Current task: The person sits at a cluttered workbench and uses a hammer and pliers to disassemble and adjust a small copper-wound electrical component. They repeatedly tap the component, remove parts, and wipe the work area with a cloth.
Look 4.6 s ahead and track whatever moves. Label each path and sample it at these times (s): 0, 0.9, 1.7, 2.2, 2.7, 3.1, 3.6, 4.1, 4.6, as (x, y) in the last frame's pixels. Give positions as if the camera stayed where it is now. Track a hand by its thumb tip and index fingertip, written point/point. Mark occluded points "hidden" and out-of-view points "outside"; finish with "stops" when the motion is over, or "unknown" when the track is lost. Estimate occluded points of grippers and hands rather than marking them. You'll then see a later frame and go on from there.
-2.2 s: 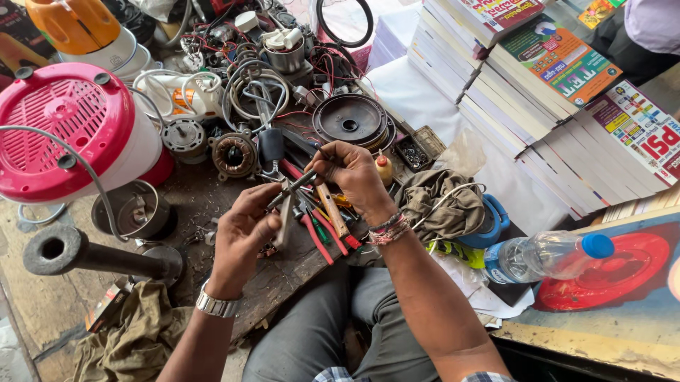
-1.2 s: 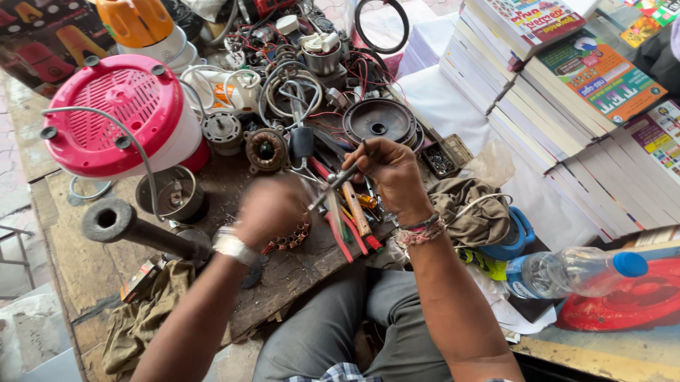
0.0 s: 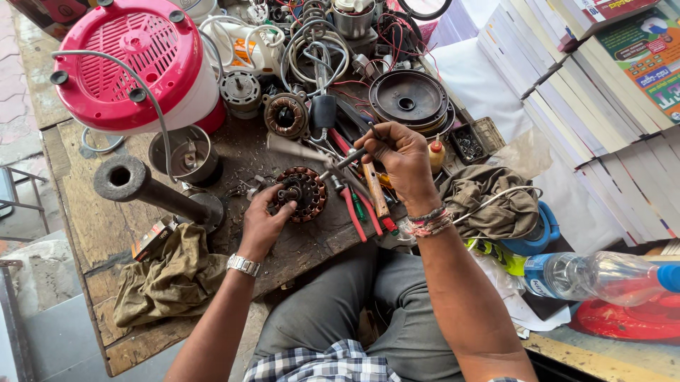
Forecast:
metal bearing puller with T-handle: (334, 170) (316, 175) (306, 186) (303, 182) (308, 185) (310, 180) (308, 185) (299, 183) (297, 170)
left hand: (294, 205)/(280, 185) (292, 199)/(278, 164) (301, 205)/(300, 185) (295, 194)/(297, 179) (320, 204)/(304, 173) (322, 200)/(302, 172) (318, 213)/(306, 170) (302, 215)/(292, 163) (302, 190)/(305, 170)
right hand: (368, 138)/(366, 135) (341, 158)/(332, 150) (318, 178)/(306, 162) (305, 179)/(303, 148) (299, 193)/(303, 173) (304, 186)/(303, 167) (301, 189)/(306, 164) (296, 188)/(280, 165) (288, 178)/(290, 163)

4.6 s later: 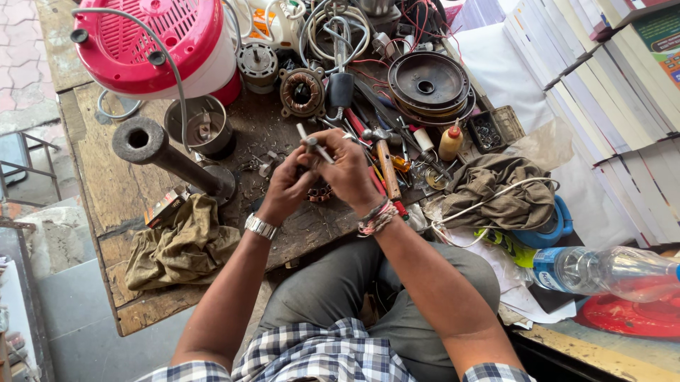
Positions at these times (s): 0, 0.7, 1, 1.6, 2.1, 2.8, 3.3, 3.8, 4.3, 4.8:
metal bearing puller with T-handle: (312, 152) (317, 155) (315, 151) (315, 155) (307, 162) (321, 149) (326, 138) stops
left hand: (316, 172)/(320, 152) (317, 169)/(323, 147) (316, 170)/(320, 146) (314, 174)/(317, 147) (307, 177)/(308, 152) (319, 164)/(321, 141) (330, 157)/(330, 129) (330, 152)/(330, 127) stops
right hand: (303, 159)/(306, 143) (305, 161)/(308, 143) (313, 156)/(312, 136) (303, 166)/(306, 146) (298, 171)/(297, 152) (311, 157)/(308, 141) (321, 142)/(320, 125) (323, 136)/(320, 121) (318, 141)/(319, 121) (316, 144)/(317, 124)

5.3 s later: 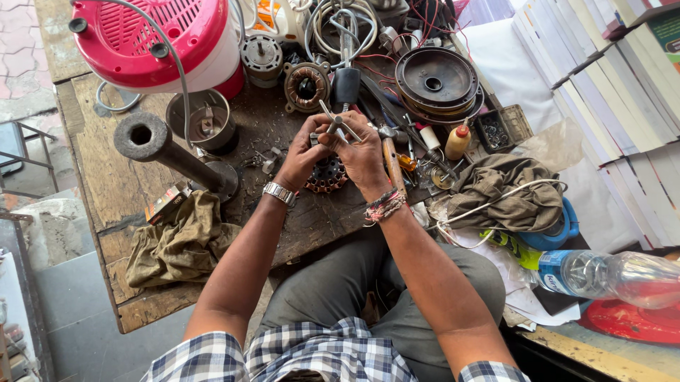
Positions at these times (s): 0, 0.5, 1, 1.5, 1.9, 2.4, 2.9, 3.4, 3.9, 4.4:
right hand: (318, 141)/(321, 125) (323, 134)/(322, 117) (323, 136)/(324, 121) (323, 135)/(325, 119) (325, 131)/(323, 112) (320, 134)/(323, 119) (324, 126)/(321, 108) (329, 125)/(326, 117) (327, 125)/(324, 116) (362, 107)/(371, 69)

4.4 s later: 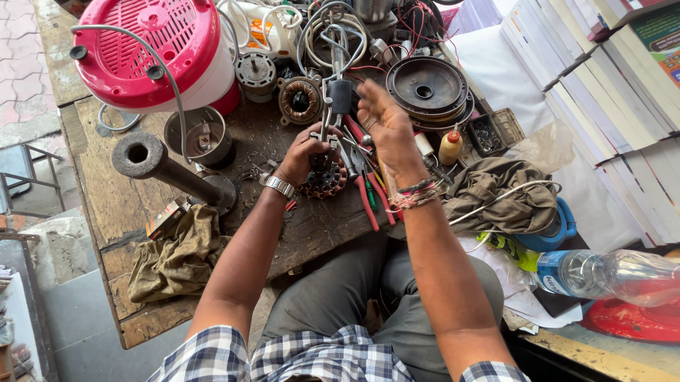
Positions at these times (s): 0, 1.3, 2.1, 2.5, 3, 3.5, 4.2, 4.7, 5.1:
metal bearing puller with T-handle: (327, 132) (331, 154) (322, 154) (326, 156) (332, 158) (328, 158) (344, 150) stops
round copper-wound fan stator: (323, 175) (326, 184) (328, 188) (323, 184) (317, 177) (317, 177) (330, 172) hidden hidden
olive-khaki rag: (181, 257) (181, 257) (181, 257) (181, 257) (186, 260) (213, 240) (327, 164) (347, 156) (340, 158)
grey-brown rag: (504, 197) (504, 197) (504, 197) (504, 197) (504, 197) (504, 197) (504, 197) (490, 199) (486, 180)
left hand: (324, 146)/(338, 133) (336, 179)/(336, 150) (313, 137)/(328, 151) (322, 140)/(331, 152) (249, 247)/(212, 216) (222, 249)/(213, 218) (357, 164)/(340, 139) (352, 166)/(339, 141) (350, 163)/(337, 139)
right hand: (354, 116)/(361, 80) (331, 158)/(325, 149) (328, 155)/(324, 148) (327, 150)/(330, 145) (328, 145)/(332, 135) (332, 154)/(333, 139) (344, 139)/(350, 134) (473, 190)/(511, 162) (508, 178)/(510, 170)

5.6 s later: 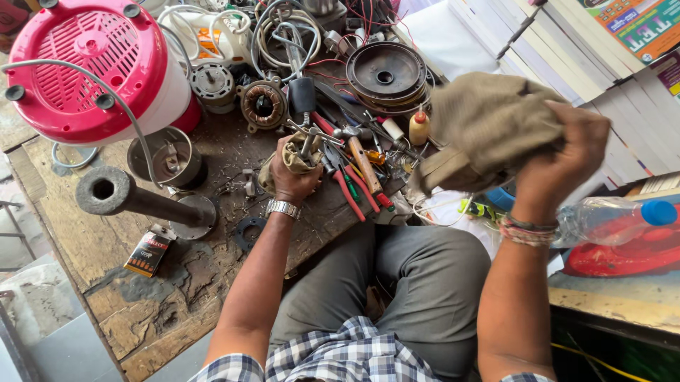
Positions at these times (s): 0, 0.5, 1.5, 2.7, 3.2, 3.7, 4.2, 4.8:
olive-khaki rag: (292, 161) hidden hidden hidden (258, 159) (275, 153) (277, 149) (267, 153)
grey-brown rag: (491, 129) (281, 203) (271, 165) (269, 148) (301, 123) (235, 79) (427, 112) (294, 144)
left hand: (319, 162)/(300, 137) (319, 165)/(301, 142) (316, 166)/(317, 137) (315, 167)/(318, 141) (321, 169)/(317, 143) (315, 167)/(312, 150) (310, 172)/(308, 141) (318, 174)/(317, 157)
right hand: (550, 118)/(554, 106) (315, 233)/(312, 211) (324, 185)/(301, 157) (318, 149)/(290, 137) (347, 104)/(319, 95) (286, 97)/(276, 90) (435, 93)/(418, 85) (313, 183)/(301, 149)

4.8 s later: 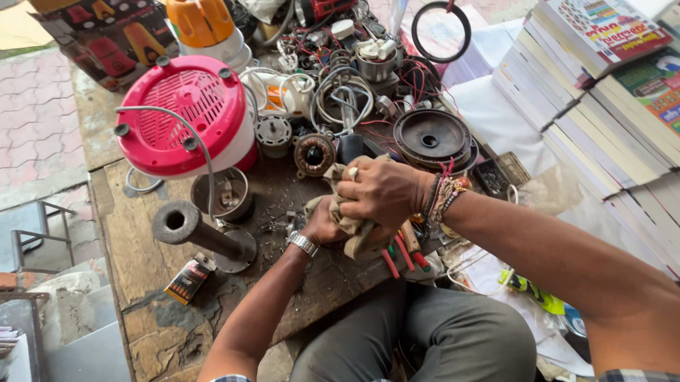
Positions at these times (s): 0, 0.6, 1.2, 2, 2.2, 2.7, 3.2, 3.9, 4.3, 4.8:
olive-khaki rag: (324, 208) (332, 222) (338, 234) hidden hidden hidden (334, 217) hidden hidden hidden
grey-brown rag: (356, 207) (319, 197) (367, 173) (335, 215) (334, 216) (340, 225) (363, 226) (352, 225) (348, 214) (357, 212)
left hand: (359, 226)/(359, 210) (352, 221)/(350, 203) (342, 200)/(346, 191) (358, 214)/(345, 191) (358, 211)/(343, 188) (354, 211)/(350, 183) (324, 174)/(357, 187) (343, 189)/(360, 186) (354, 215)/(357, 197) (359, 215)/(360, 199)
right hand: (360, 240)/(354, 206) (322, 199)/(336, 189) (346, 216)/(348, 209) (333, 206)/(343, 198) (332, 201)/(342, 194) (359, 222)/(321, 208) (374, 261)/(363, 251) (395, 234)/(364, 216) (347, 244)/(350, 215) (344, 219)/(350, 203)

